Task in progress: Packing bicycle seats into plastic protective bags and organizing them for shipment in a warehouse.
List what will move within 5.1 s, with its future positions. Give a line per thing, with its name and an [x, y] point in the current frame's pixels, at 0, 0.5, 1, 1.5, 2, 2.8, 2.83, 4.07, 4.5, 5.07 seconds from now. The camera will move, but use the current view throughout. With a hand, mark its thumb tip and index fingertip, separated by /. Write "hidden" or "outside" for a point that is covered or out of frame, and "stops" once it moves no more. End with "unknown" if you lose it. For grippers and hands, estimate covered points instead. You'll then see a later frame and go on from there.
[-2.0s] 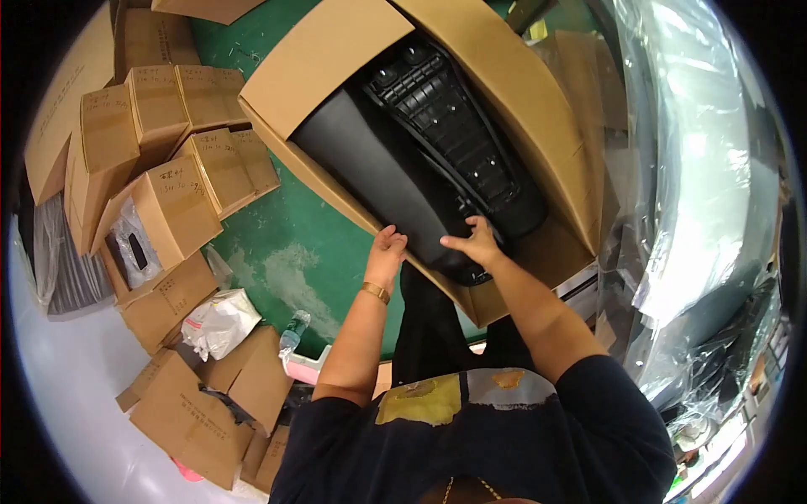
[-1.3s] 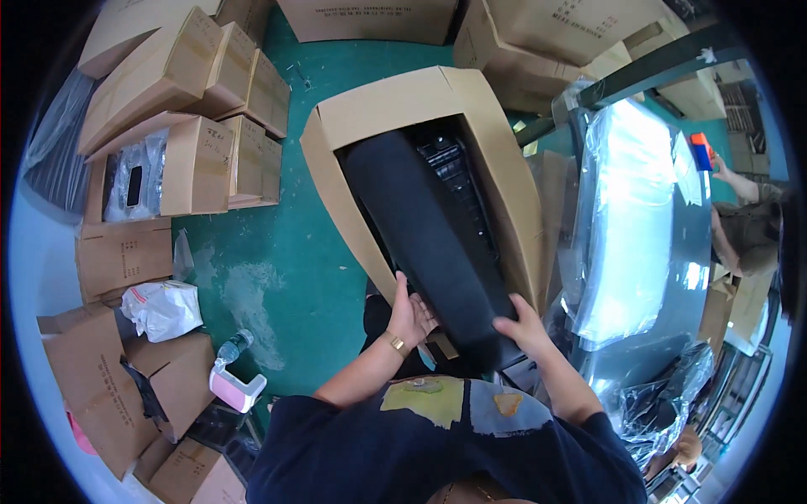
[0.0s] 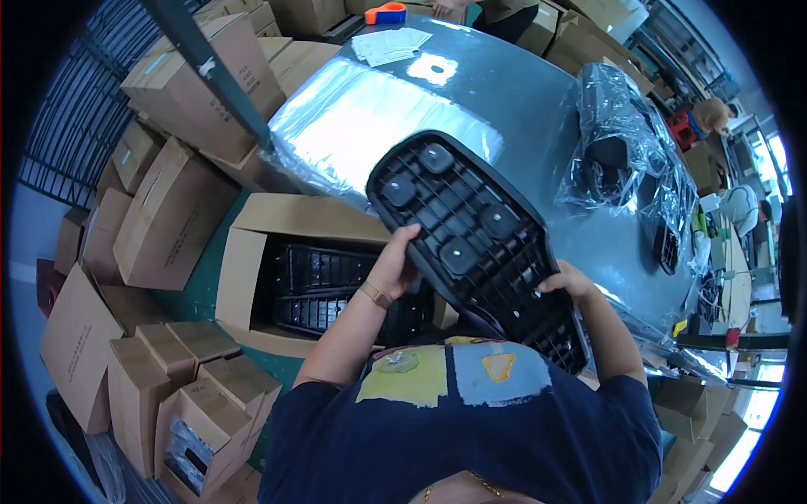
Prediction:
long black padded seat: [485, 252] [547, 265] [535, 263] [529, 250] [513, 220] [517, 205] stops
clear plastic bag: hidden [398, 141] [392, 145] [388, 141] [381, 137] [386, 130] [388, 130] [394, 104] [388, 121] [411, 100]
left hand: [412, 226]/[431, 234] [460, 187]/[444, 181] [420, 164]/[413, 167] [431, 171]/[424, 171] [414, 158]/[418, 161] [391, 108]/[376, 101] [399, 111]/[385, 104] [374, 144]/[376, 137] [429, 153]/[422, 167] [451, 120]/[438, 112]
right hand: [547, 292]/[527, 273] [584, 314]/[566, 295] [580, 308]/[564, 293] [579, 299]/[561, 282] [570, 241]/[552, 228] [522, 149]/[524, 107] [497, 146]/[499, 100] [474, 70]/[473, 70] [483, 127]/[489, 129] [508, 81]/[517, 94]

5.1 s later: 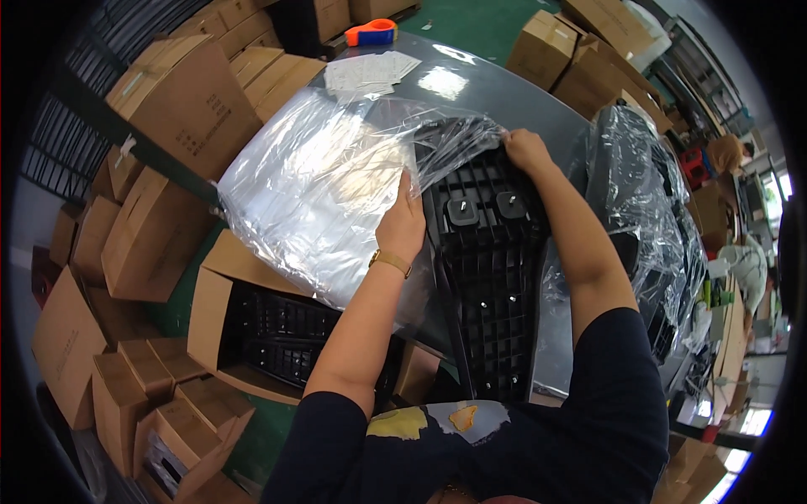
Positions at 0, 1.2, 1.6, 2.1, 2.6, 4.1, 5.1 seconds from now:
long black padded seat: [485, 258] [530, 302] [579, 240] [436, 284] [638, 305] hidden hidden
clear plastic bag: [372, 157] [602, 376] [608, 252] [526, 356] [660, 339] hidden hidden
left hand: [415, 192]/[403, 176] [472, 406]/[500, 400] [520, 275]/[527, 196] unknown
right hand: [499, 131]/[510, 146] [525, 391]/[526, 370] [585, 404]/[600, 339] [534, 373]/[559, 320] [576, 448]/[577, 420] [492, 336]/[497, 341] [483, 326]/[488, 332]

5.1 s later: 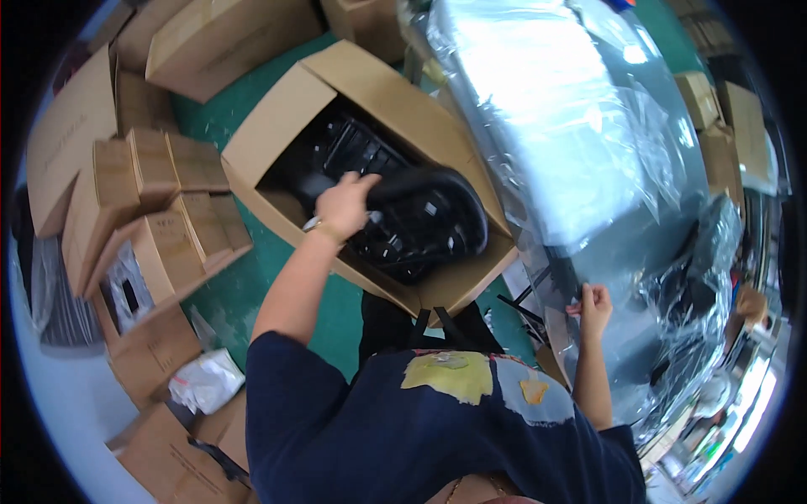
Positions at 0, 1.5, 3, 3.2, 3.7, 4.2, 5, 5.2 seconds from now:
long black padded seat: [385, 212] [417, 258] [592, 298] [596, 275] [644, 257] stops
clear plastic bag: [649, 151] [649, 151] outside outside [475, 223] [498, 218] [557, 72] [578, 89]
left hand: [359, 204]/[373, 181] [327, 188]/[349, 173] unknown
right hand: [587, 284]/[586, 291] [611, 331]/[648, 313] [600, 364]/[599, 339] [620, 329]/[614, 306] [584, 258]/[621, 203] [592, 203]/[591, 211] [629, 153]/[625, 160] [640, 152]/[637, 155]

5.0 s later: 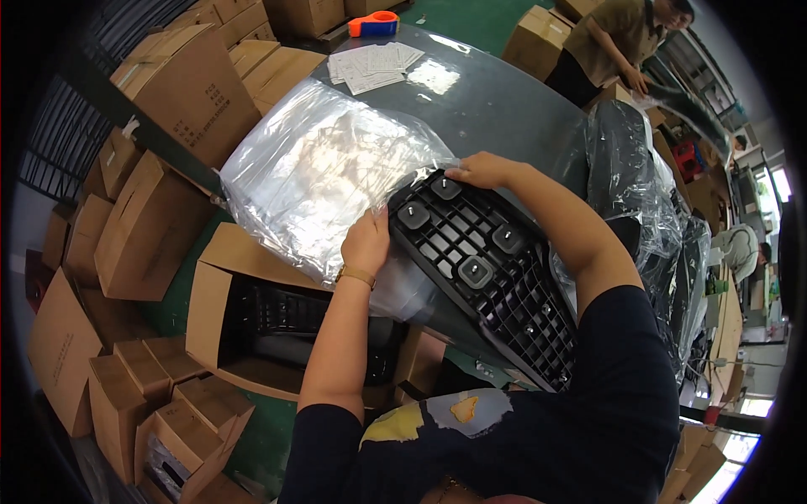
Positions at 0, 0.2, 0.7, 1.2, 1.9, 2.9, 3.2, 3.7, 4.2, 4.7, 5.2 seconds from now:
long black padded seat: [494, 275] [494, 275] [494, 275] [494, 275] [495, 305] [543, 137] [485, 81] [551, 89] [581, 101] hidden hidden
clear plastic bag: [347, 157] [376, 152] [489, 131] [475, 275] [505, 309] [590, 124] [540, 83] [602, 88] [601, 93] hidden hidden
left hand: [383, 208]/[377, 220] [395, 195]/[378, 191] [442, 190]/[445, 170] [419, 397]/[437, 381] [479, 467]/[493, 463] [413, 123]/[436, 129] [446, 165]/[467, 173] [501, 96]/[514, 106] [511, 169]/[501, 152] [339, 370]/[345, 371] [347, 433]/[349, 429]
right hand: [447, 172]/[458, 175] [457, 160]/[464, 161] [552, 181]/[543, 188] [485, 378]/[476, 373] [448, 417]/[456, 394] [516, 288]/[499, 253] [494, 267]/[473, 231] [531, 190]/[533, 164] [572, 157]/[569, 146] [487, 219]/[466, 203] [368, 314]/[366, 297]

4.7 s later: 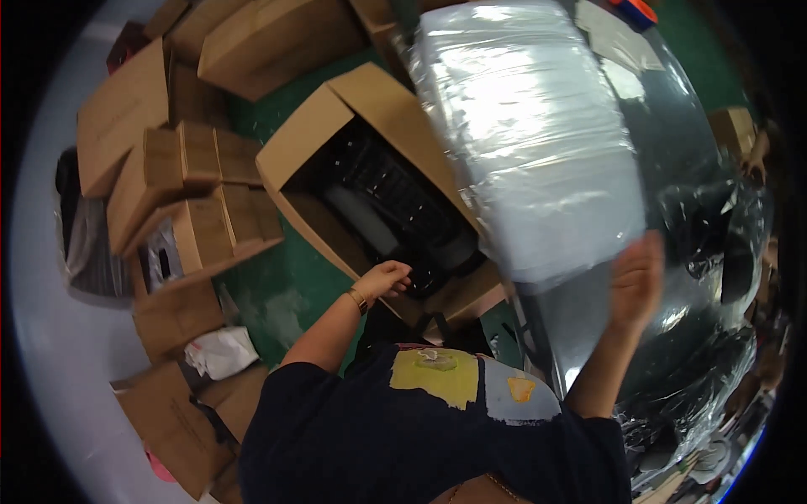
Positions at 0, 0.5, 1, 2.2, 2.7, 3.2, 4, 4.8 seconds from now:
long black padded seat: [397, 192] [410, 191] [381, 245] [401, 268] [566, 311] [558, 348] [559, 347] [570, 281]
clear plastic bag: hidden hidden hidden hidden hidden [555, 141] [565, 148] [542, 100]
left hand: [410, 270]/[413, 273] [363, 323]/[366, 319] [318, 225]/[360, 222] [324, 174]/[367, 163] [565, 237]/[567, 251] [572, 201]/[561, 190] [559, 195]/[554, 185] [560, 193]/[563, 193]
right hand: [652, 271]/[644, 239] [460, 233]/[468, 216] [450, 325]/[448, 314] [536, 411]/[570, 393] [549, 406]/[567, 382] [557, 418]/[566, 398] [558, 417]/[565, 400] [596, 375]/[599, 351]

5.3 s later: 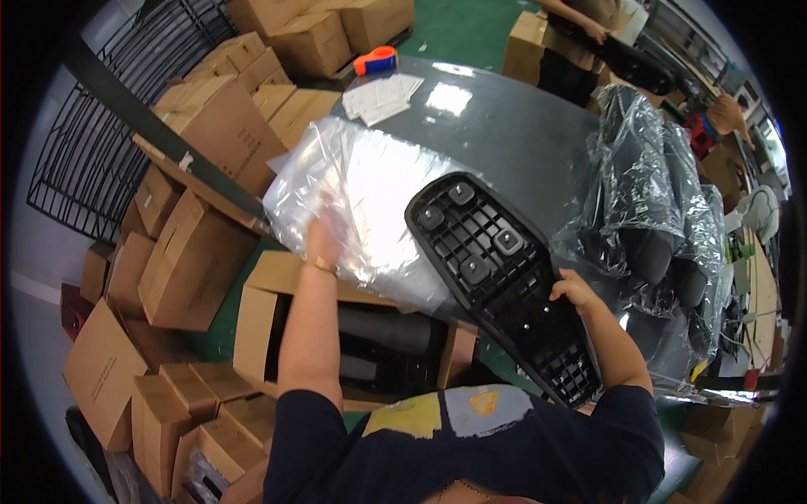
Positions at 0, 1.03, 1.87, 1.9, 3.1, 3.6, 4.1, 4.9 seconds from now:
long black padded seat: [504, 283] [475, 258] [494, 250] [494, 250] [494, 250] [494, 250] [556, 224] hidden
clear plastic bag: [330, 195] [334, 216] [359, 199] [359, 202] [432, 127] [503, 206] [555, 211] hidden
left hand: [340, 203]/[348, 213] [218, 184]/[231, 181] [365, 246]/[362, 232] [347, 258]/[345, 247] [430, 174]/[422, 160] [499, 305]/[511, 295] [540, 300]/[549, 293] [384, 378]/[384, 384]
right hand: [556, 296]/[542, 283] [515, 255]/[500, 247] [419, 152]/[417, 139] [421, 152]/[422, 143] [505, 134]/[512, 146] [533, 347]/[533, 340] [544, 311]/[543, 308] [444, 355]/[442, 351]

